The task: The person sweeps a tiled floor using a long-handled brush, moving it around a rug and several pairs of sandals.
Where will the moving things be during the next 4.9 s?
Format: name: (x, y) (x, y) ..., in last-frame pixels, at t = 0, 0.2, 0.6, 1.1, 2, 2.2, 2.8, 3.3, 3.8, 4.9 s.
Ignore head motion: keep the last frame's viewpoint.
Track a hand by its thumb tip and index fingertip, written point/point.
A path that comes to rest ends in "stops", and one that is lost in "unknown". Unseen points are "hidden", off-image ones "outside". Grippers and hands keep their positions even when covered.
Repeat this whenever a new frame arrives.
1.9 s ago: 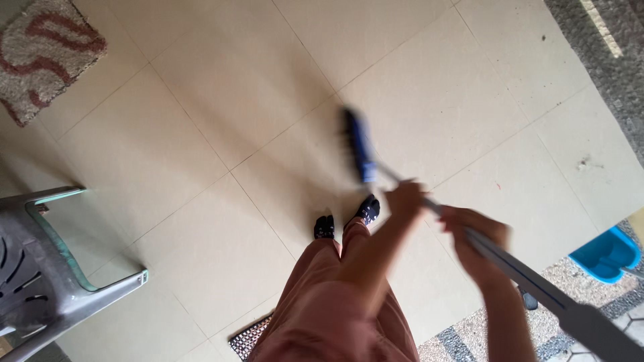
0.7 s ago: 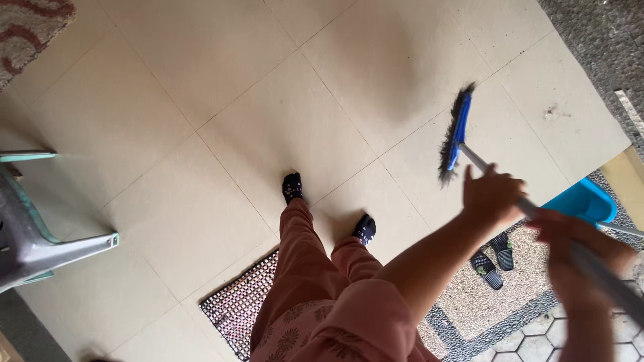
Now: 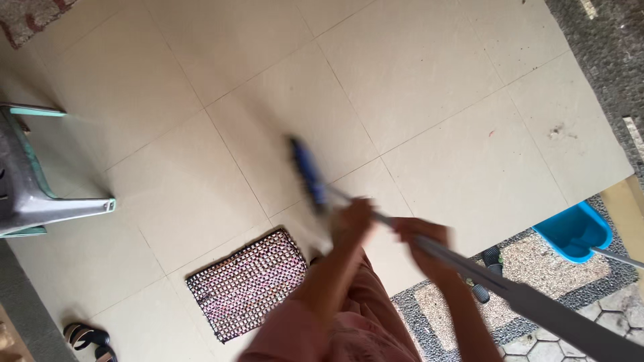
blue broom with long grey handle: (382, 218) (468, 224) (359, 236) (453, 246) (452, 248) (536, 254) (421, 267) (431, 270) (463, 230) (529, 237)
left hand: (366, 213)/(361, 213) (468, 214)/(461, 211) (349, 227)/(345, 230) (455, 228)/(453, 229) (444, 238)/(438, 240) (531, 249)/(525, 244) (411, 261)/(408, 253) (416, 259)/(410, 262) (458, 217)/(457, 219) (511, 216)/(506, 226)
right hand: (404, 228)/(396, 228) (478, 240)/(470, 237) (384, 235)/(372, 238) (464, 267)/(459, 259) (469, 270)/(463, 262) (563, 276)/(554, 274) (440, 286)/(431, 279) (456, 284)/(447, 276) (479, 249)/(472, 244) (571, 250)/(560, 251)

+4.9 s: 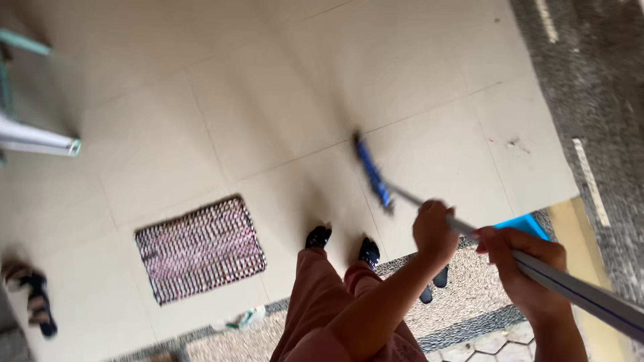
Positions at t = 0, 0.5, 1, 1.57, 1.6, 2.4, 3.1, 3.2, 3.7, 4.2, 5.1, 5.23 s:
blue broom with long grey handle: (461, 227) (433, 264) (411, 333) outside outside (430, 336) (461, 324) (452, 296) (439, 255) (404, 217) (461, 192) (367, 193)
left hand: (452, 210)/(447, 219) (439, 254)/(421, 253) (396, 316)/(388, 314) (410, 354)/(408, 356) (408, 355)/(406, 357) (423, 313)/(421, 311) (452, 312)/(449, 310) (444, 281)/(441, 278) (432, 237)/(429, 233) (400, 215)/(385, 211) (466, 186)/(443, 195) (366, 192)/(357, 196)
right hand: (489, 235)/(481, 237) (466, 305)/(453, 298) outside/(433, 360) outside outside outside (473, 350)/(470, 348) (469, 322)/(460, 321) (463, 292)/(454, 289) (461, 223)/(445, 228) (514, 198)/(500, 197) (388, 188)/(381, 192)

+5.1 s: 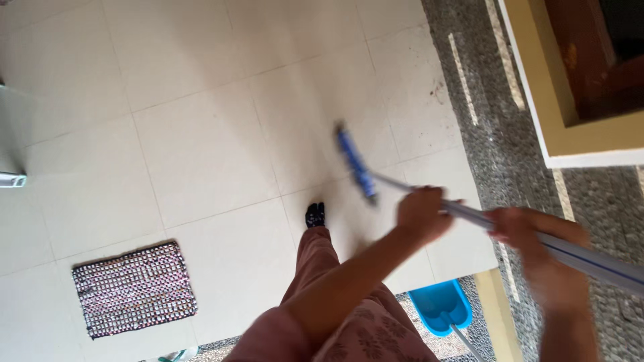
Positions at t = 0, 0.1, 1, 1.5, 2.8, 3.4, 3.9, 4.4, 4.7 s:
blue broom with long grey handle: (458, 210) (367, 205) (426, 193) (366, 175) (440, 130) (318, 126) (401, 100) (364, 111) (415, 105)
left hand: (460, 204)/(437, 212) (363, 204)/(354, 208) (414, 199)/(408, 195) (363, 172)/(355, 172) (438, 139)/(436, 142) (306, 143)/(301, 134) (386, 114)/(385, 115) (366, 127)/(364, 124) (412, 111)/(405, 120)
right hand: (511, 218)/(498, 216) (391, 202)/(384, 205) (451, 198)/(439, 197) (371, 178)/(367, 177) (464, 116)/(451, 124) (317, 128)/(314, 130) (439, 83)/(433, 99) (364, 105)/(361, 113) (447, 88)/(435, 98)

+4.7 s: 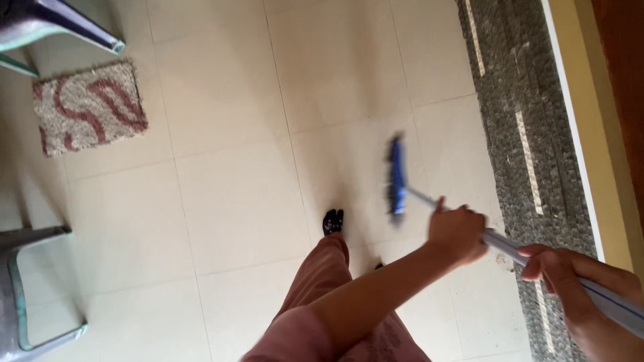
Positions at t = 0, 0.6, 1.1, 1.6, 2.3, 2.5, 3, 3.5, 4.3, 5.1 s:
blue broom with long grey handle: (495, 239) (406, 217) (428, 203) (439, 216) (316, 182) (404, 199) (425, 171) (470, 197) (465, 171) (420, 126)
left hand: (485, 236)/(474, 241) (401, 207)/(394, 206) (418, 202)/(405, 204) (429, 209)/(425, 201) (312, 173)/(302, 162) (395, 189)/(390, 178) (416, 162)/(407, 163) (466, 204)/(467, 190) (459, 161)/(452, 145) (403, 119)/(415, 86)
right hand: (547, 251)/(529, 253) (410, 233)/(406, 233) (462, 216)/(449, 220) (444, 234)/(439, 232) (332, 203)/(326, 201) (409, 217)/(404, 214) (451, 196)/(442, 187) (482, 208)/(476, 207) (482, 199)/(475, 198) (434, 156)/(434, 151)

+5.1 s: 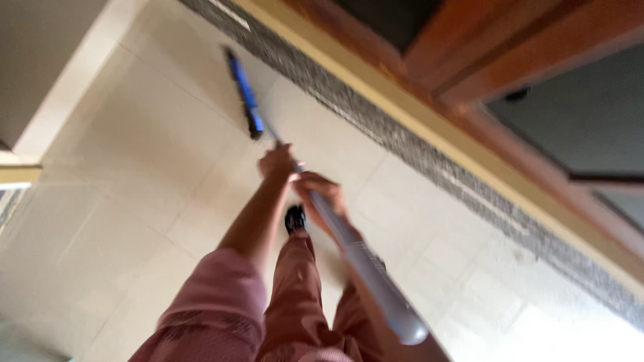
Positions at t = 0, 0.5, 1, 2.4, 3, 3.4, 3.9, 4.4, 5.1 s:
blue broom with long grey handle: (299, 170) (501, 290) (388, 246) (515, 352) (411, 261) (427, 244) (426, 269) (381, 214) (505, 305)
left hand: (295, 173)/(286, 148) (488, 282)/(490, 279) (380, 241)/(377, 230) (493, 327)/(486, 324) (414, 249)/(398, 246) (408, 232)/(404, 231) (413, 253)/(408, 249) (370, 195)/(364, 191) (485, 296)/(486, 294)
right hand: (309, 183)/(306, 179) (530, 311)/(518, 311) (409, 265)/(405, 263) outside (419, 292)/(419, 284) (452, 276)/(448, 269) (446, 293)/(439, 289) (405, 239)/(399, 231) (533, 314)/(517, 322)

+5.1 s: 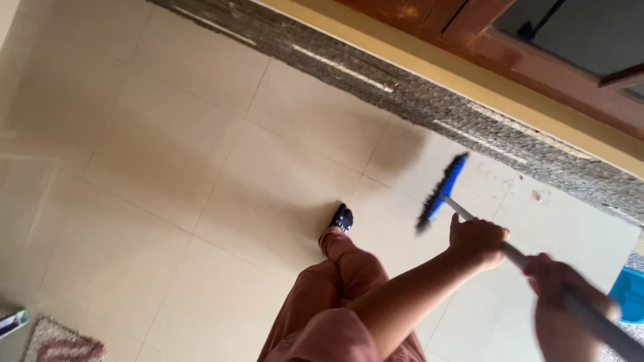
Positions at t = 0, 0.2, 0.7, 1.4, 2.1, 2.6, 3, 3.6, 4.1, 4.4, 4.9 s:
blue broom with long grey handle: (513, 254) (433, 214) (360, 227) (346, 200) (394, 238) (484, 249) (375, 203) (562, 209) (364, 212) (527, 206) (371, 262)
left hand: (494, 251)/(495, 249) (407, 206)/(408, 196) (365, 225)/(362, 214) (344, 193)/(338, 180) (374, 242)/(370, 237) (481, 258)/(478, 251) (369, 202)/(367, 192) (557, 220)/(554, 222) (358, 209)/(352, 199) (507, 216)/(506, 209) (367, 256)/(359, 251)
right hand: (538, 255)/(525, 268) (474, 231)/(465, 227) (374, 230)/(370, 230) (364, 211)/(361, 207) (421, 241)/(417, 249) (490, 248)/(486, 247) (399, 208)/(394, 206) (578, 202)/(575, 207) (384, 215)/(381, 214) (531, 204)/(528, 201) (401, 268)/(387, 262)

